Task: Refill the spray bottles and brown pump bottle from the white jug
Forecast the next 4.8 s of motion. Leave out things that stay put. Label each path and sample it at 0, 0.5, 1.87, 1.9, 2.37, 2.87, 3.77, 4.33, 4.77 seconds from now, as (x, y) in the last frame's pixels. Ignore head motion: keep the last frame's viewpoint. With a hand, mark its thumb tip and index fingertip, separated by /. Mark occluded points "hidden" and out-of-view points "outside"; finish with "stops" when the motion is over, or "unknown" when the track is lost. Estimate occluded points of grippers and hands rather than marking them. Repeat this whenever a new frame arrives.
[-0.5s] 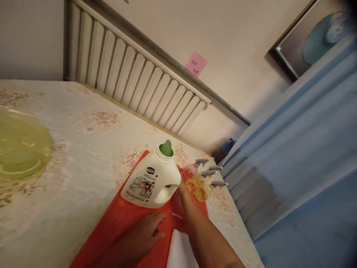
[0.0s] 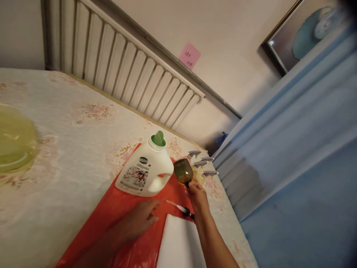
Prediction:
brown pump bottle: (183, 171) (194, 187) (183, 190) (183, 191) (182, 192) (185, 199) (183, 218) (155, 232) (141, 237)
right hand: (191, 184)/(193, 187) (201, 201)/(204, 205) (194, 207)/(196, 204) (194, 207)/(196, 204) (193, 207)/(196, 204) (201, 220)/(203, 214) (208, 241)/(207, 231) (177, 232)/(173, 224) (158, 236)/(149, 227)

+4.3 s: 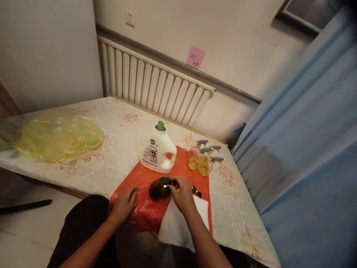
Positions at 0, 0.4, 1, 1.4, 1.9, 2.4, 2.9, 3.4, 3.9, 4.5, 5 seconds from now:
brown pump bottle: (161, 188) (152, 189) stops
white jug with green spout: (158, 151) (158, 151) (158, 151) (158, 151) (155, 152) (152, 142) (175, 142) (199, 178) (206, 200) (200, 205) (198, 207)
left hand: (137, 192)/(139, 191) (137, 188)/(139, 186) (140, 181)/(142, 179) (140, 182)/(144, 181) (139, 184)/(143, 184) (139, 184)/(143, 183) (139, 183)/(143, 183) (141, 183)/(145, 183) (143, 183)/(146, 185) stops
right hand: (172, 186)/(169, 181) (160, 187)/(154, 180) (166, 181)/(163, 172) (176, 166)/(175, 160) (166, 155)/(166, 154) (164, 143)/(166, 142) (189, 142)/(191, 141) (210, 171)/(212, 170) (214, 187)/(215, 185) (208, 188)/(199, 177) (202, 189)/(195, 180)

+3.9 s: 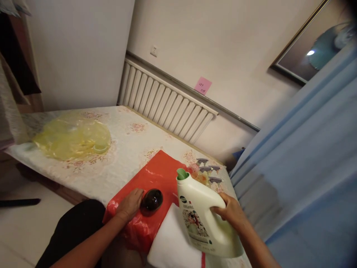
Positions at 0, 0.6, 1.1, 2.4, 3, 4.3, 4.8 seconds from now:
white jug with green spout: (206, 217) (202, 220) (201, 222) (198, 218) (198, 216) stops
right hand: (213, 207)/(215, 205) (208, 206)/(200, 195) (202, 206)/(195, 197) (197, 203)/(191, 193) (198, 202)/(191, 192) (197, 200)/(191, 193) (196, 199)/(191, 193)

